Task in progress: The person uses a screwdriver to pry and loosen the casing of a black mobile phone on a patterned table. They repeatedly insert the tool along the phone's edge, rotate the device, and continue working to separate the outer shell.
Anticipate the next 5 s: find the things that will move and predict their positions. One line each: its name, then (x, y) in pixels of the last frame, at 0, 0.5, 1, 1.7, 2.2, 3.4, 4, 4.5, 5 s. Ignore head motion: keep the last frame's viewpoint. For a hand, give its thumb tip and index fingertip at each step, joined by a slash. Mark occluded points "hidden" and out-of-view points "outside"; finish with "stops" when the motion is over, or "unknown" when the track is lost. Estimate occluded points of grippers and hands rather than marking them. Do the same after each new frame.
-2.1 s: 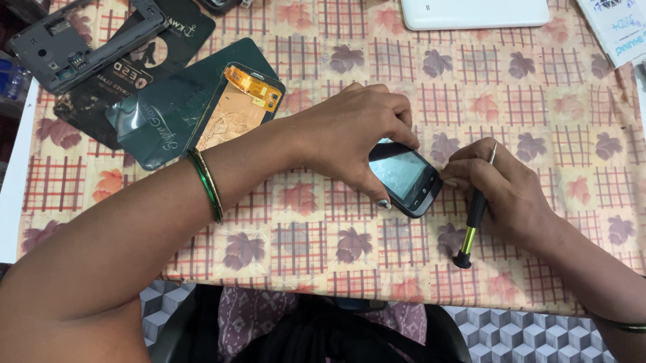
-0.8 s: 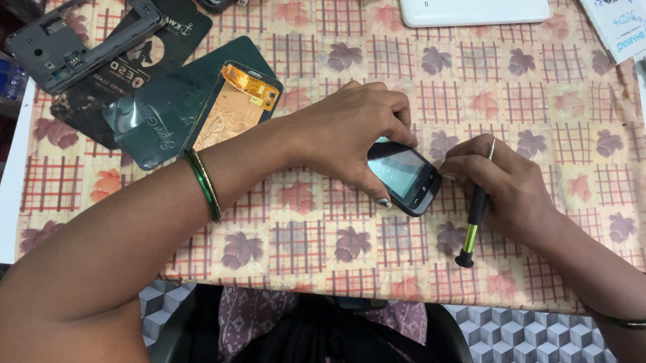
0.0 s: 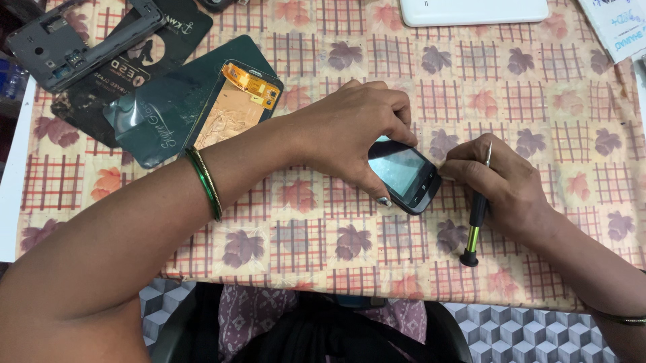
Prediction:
green and black screwdriver: (478, 207) (475, 208) (475, 206) (471, 205) (479, 202) (528, 174) (480, 171) (457, 186) (457, 186)
left hand: (376, 203)/(408, 144) (375, 201)/(407, 144) (375, 203)/(406, 144) (375, 202)/(404, 145) (374, 204)/(403, 146) (350, 202)/(399, 154) stops
right hand: (447, 177)/(444, 168) (446, 179)/(440, 165) (446, 177)/(444, 166) (452, 178)/(444, 164) (443, 178)/(451, 164) (456, 155)/(458, 151) (473, 136)/(459, 119) (439, 160)/(435, 158) (430, 167)/(424, 163)

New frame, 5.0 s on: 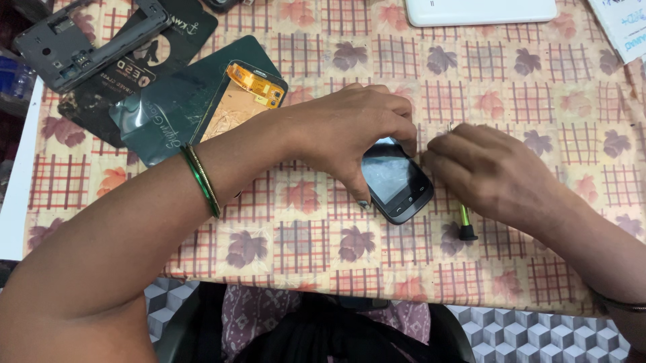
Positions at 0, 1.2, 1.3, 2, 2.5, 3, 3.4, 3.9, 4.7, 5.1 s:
black mobile phone: (390, 172) (397, 175) (397, 175) (396, 175) (396, 175) (396, 174) (396, 174) (395, 175) (387, 163) (390, 157)
left hand: (355, 201)/(403, 156) (373, 208)/(404, 152) (373, 207)/(404, 151) (373, 209)/(402, 150) (369, 206)/(401, 156) (370, 208)/(403, 152) (370, 208)/(401, 151) (370, 208)/(402, 152) (354, 192)/(400, 136) (360, 189)/(409, 128)
right hand: (433, 166)/(428, 162) (449, 187)/(448, 177) (455, 184)/(453, 177) (450, 196)/(446, 182) (467, 196)/(445, 181) (451, 188)/(445, 177) (450, 190)/(443, 177) (448, 187)/(446, 174) (454, 187)/(446, 183) (435, 192)/(436, 184)

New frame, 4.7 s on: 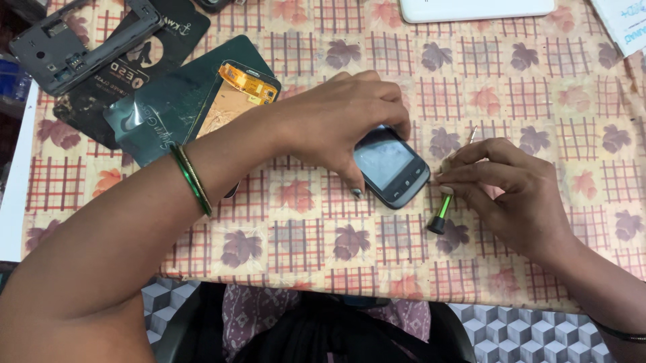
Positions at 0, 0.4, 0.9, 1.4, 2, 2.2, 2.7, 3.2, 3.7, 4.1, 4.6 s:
black mobile phone: (385, 162) (387, 157) (410, 160) (399, 160) (394, 163) (390, 170) (371, 177) (367, 154) (372, 153) (371, 157) (361, 154)
left hand: (352, 192)/(398, 135) (358, 188)/(407, 127) (421, 143)/(414, 144) (383, 182)/(390, 178) (362, 147)/(342, 117) (343, 143)/(337, 141) (364, 168)/(345, 131) (382, 215)/(347, 116) (363, 192)/(349, 125) (339, 203)/(351, 143) (327, 161)/(359, 139)
right hand: (453, 186)/(445, 182) (434, 191)/(434, 183) (459, 173)/(463, 162) (456, 179)/(456, 171) (491, 154)/(488, 151) (453, 192)/(452, 184) (426, 218)/(423, 210) (416, 223)/(413, 213) (438, 178)/(437, 174) (443, 177)/(439, 172) (438, 183)/(434, 176)

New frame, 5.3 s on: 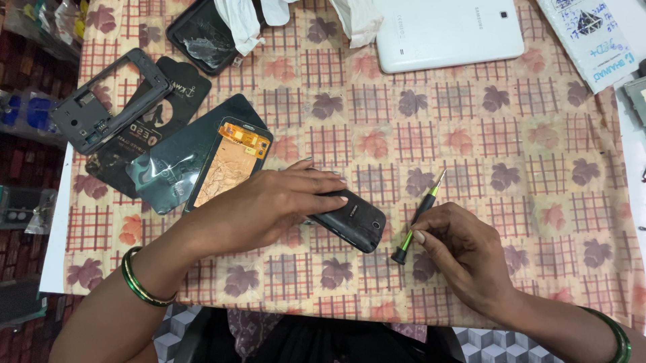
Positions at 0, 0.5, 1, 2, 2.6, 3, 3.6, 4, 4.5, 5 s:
black mobile phone: (344, 215) (345, 203) (365, 207) (372, 192) (366, 199) stops
left hand: (310, 223)/(343, 202) (299, 202)/(341, 193) (344, 211)/(353, 195) (354, 220)/(353, 152) (353, 263)/(331, 154) (363, 266)/(333, 160) stops

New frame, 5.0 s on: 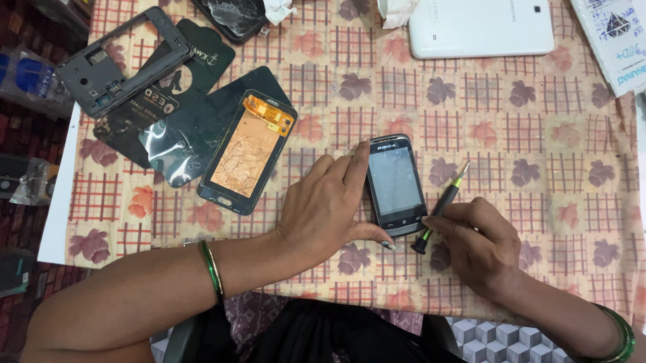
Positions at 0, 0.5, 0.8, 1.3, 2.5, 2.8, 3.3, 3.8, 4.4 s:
green and black screwdriver: (442, 208) (442, 208) (442, 208) (442, 208) (442, 208) (478, 212) (545, 233) (501, 245) (498, 241)
right hand: (444, 222)/(432, 213) (443, 224)/(431, 214) (437, 222)/(435, 215) (438, 225)/(432, 214) (446, 246)/(433, 222) (464, 232)/(462, 214) (538, 234)/(543, 220) (496, 240)/(509, 224) (467, 244)/(476, 222)

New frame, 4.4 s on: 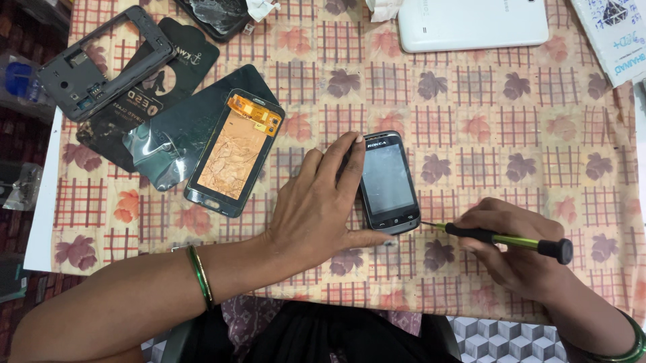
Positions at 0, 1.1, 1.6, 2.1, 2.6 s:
green and black screwdriver: (492, 237) (485, 242) (478, 225) (473, 288) (450, 280)
left hand: (383, 247)/(355, 145) (385, 240)/(352, 145) (385, 240)/(351, 145) (386, 241)/(356, 149) (393, 233)/(410, 222)
right hand: (461, 241)/(469, 219) (441, 239)/(446, 225) (447, 234)/(450, 217) (433, 258)/(461, 271) (418, 255)/(452, 275)

